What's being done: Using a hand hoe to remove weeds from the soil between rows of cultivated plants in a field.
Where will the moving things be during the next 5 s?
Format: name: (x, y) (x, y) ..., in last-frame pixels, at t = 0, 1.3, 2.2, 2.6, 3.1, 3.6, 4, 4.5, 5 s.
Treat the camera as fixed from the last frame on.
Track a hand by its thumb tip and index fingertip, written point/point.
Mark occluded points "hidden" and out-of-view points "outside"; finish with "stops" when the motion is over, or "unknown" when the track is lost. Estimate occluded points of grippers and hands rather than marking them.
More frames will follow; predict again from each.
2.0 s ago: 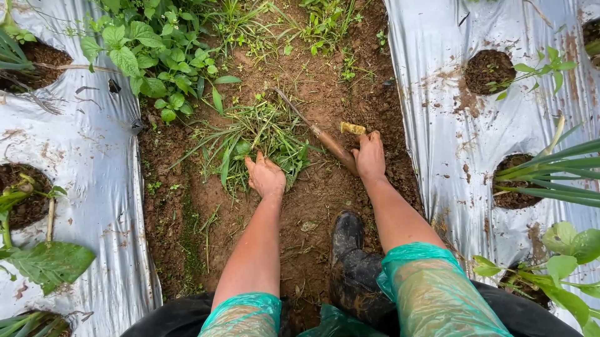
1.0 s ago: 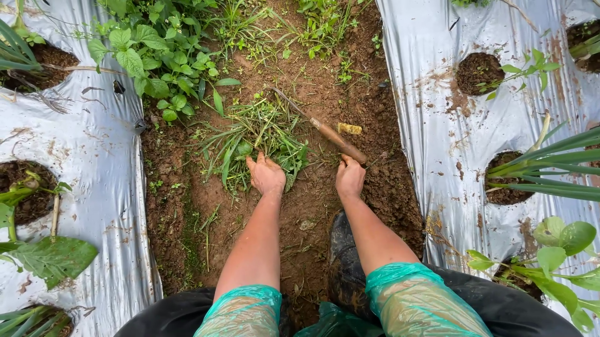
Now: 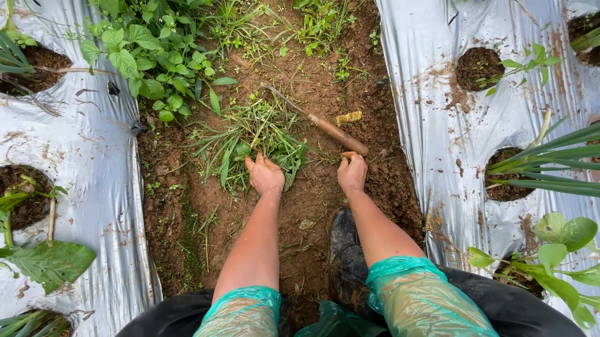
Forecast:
left hand: (267, 161)/(264, 156) (272, 163)/(267, 158) (273, 165)/(268, 159) (271, 162)/(266, 156) (272, 163)/(268, 158) (257, 161)/(248, 157) (236, 157)/(217, 159) (258, 138)/(237, 139) (272, 156)/(256, 139)
right hand: (345, 158)/(343, 156) (339, 151)/(340, 150) (336, 155)/(345, 155) (337, 157)/(339, 157) (341, 160)/(342, 161) (335, 160)/(345, 153) (299, 135)/(303, 124) (284, 135)/(277, 125) (276, 148)/(275, 148)

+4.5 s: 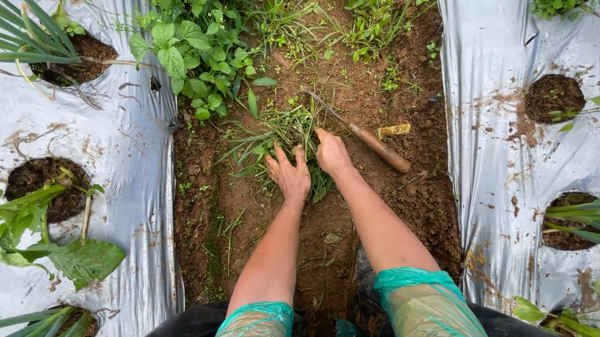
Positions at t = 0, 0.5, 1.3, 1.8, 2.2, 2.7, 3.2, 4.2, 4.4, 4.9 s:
wooden-handled hand hoe: (357, 130) (357, 130) (344, 130) (322, 132) (323, 132) (310, 143) (322, 149) (318, 153) (333, 157) (344, 111)
bunch of pulled weeds: (291, 142) (291, 141) (298, 141) (297, 145) (301, 147) (294, 152) (298, 157) (300, 154) (303, 149) (303, 149)
left hand: (297, 146)/(273, 143) (305, 163)/(291, 143) (307, 163)/(287, 145) (309, 162)/(296, 147) (317, 163)/(300, 149) (321, 173)/(302, 155) (313, 172)/(305, 154) (316, 171)/(305, 154) (313, 175)/(312, 152) (310, 179)/(309, 154)
right hand: (323, 145)/(316, 133) (313, 158)/(312, 157) (336, 139)/(344, 133) (303, 134)/(303, 114) (304, 135)/(303, 114) (296, 146)/(288, 125) (309, 153)/(293, 141) (312, 159)/(295, 147) (327, 160)/(312, 147) (333, 114)/(331, 92)

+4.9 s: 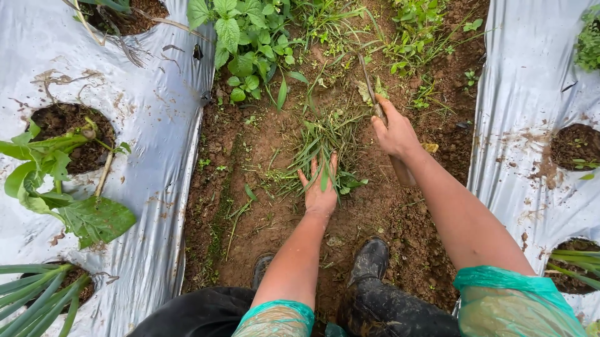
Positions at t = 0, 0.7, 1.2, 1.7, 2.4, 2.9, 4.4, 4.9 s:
wooden-handled hand hoe: (382, 120) (399, 134) (383, 167) (361, 195) (351, 214) (355, 211) (371, 275) (387, 215)
bunch of pulled weeds: (323, 150) (326, 148) (328, 146) (319, 152) (321, 160) (320, 152) (282, 127) (310, 96)
left hand: (329, 180)/(333, 155) (334, 177)/(310, 137) (331, 177)/(308, 141) (327, 181)/(304, 143) (319, 180)/(310, 145) (312, 167)/(309, 137) (271, 150)/(250, 90) (305, 140)/(295, 83)
right hand: (373, 121)/(374, 99) (391, 132)/(400, 112) (378, 161)/(385, 141) (351, 190)/(355, 165) (340, 211)/(350, 184) (349, 203)/(356, 181) (361, 290)/(368, 211) (371, 230)/(380, 165)

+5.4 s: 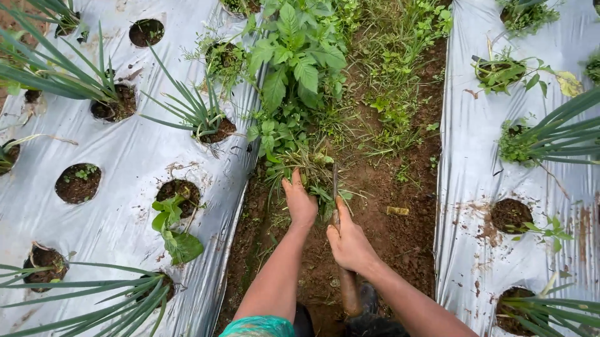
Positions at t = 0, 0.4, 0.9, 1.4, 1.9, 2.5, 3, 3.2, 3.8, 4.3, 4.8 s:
wooden-handled hand hoe: (339, 229) (342, 258) outside hidden hidden hidden hidden hidden hidden outside outside
bunch of pulled weeds: (306, 173) (297, 183) (284, 175) hidden hidden hidden hidden outside outside outside outside
left hand: (307, 201)/(298, 170) (291, 225)/(281, 187) (278, 280)/(253, 189) (341, 210)/(258, 61) unknown
right hand: (331, 230)/(338, 201) (333, 257)/(342, 214) outside/(412, 253) unknown

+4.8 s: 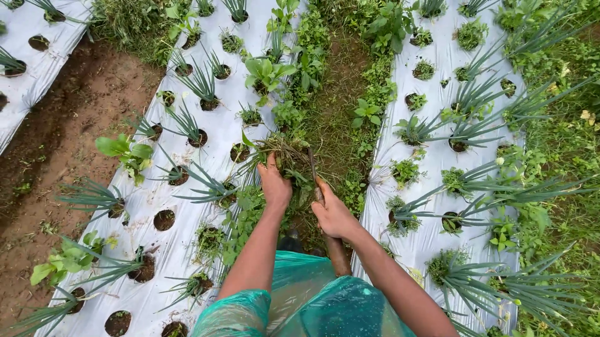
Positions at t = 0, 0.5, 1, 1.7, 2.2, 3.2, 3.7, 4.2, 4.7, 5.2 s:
wooden-handled hand hoe: (321, 200) (334, 136) (336, 78) (361, 9) outside outside outside outside outside outside
bunch of pulled weeds: (284, 157) (304, 100) (314, 46) outside outside outside outside outside outside outside
left hand: (288, 175)/(276, 156) (302, 127)/(295, 103) (308, 78)/(305, 54) (331, 13)/outside outside outside outside outside outside outside
right hand: (316, 205)/(318, 182) (327, 138)/(331, 120) (330, 78)/(336, 65) (358, 7)/outside outside outside outside outside outside outside

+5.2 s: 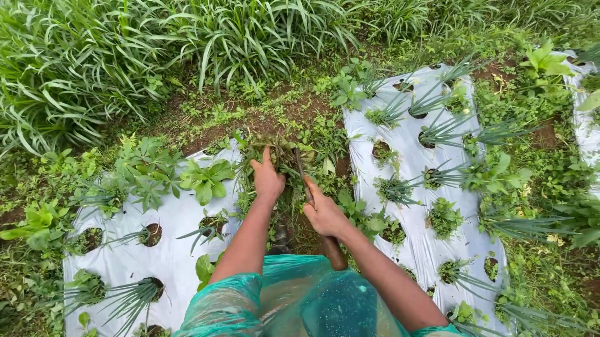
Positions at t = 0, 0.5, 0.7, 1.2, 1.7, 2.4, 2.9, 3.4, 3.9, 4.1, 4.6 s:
wooden-handled hand hoe: (311, 200) (304, 189) (305, 187) (313, 183) (317, 179) stops
bunch of pulled weeds: (281, 159) (277, 147) (279, 143) (287, 144) (283, 151) hidden hidden hidden hidden hidden hidden
left hand: (280, 176)/(267, 148) (281, 167)/(271, 143) (284, 165)/(273, 142) (288, 161)/(280, 143) (288, 157)/(271, 129) (307, 131)/(306, 111) (309, 132)/(305, 118) (306, 140)/(305, 123) (302, 147)/(306, 134) (304, 150)/(304, 141) (306, 145)/(309, 123)
right hand: (306, 209)/(306, 183) (297, 196)/(300, 170) (298, 193)/(303, 168) (307, 188)/(313, 163) (312, 186)/(319, 160) (311, 183)/(318, 154) (309, 184)/(316, 157) (308, 184)/(316, 157) (309, 186)/(317, 157) stops

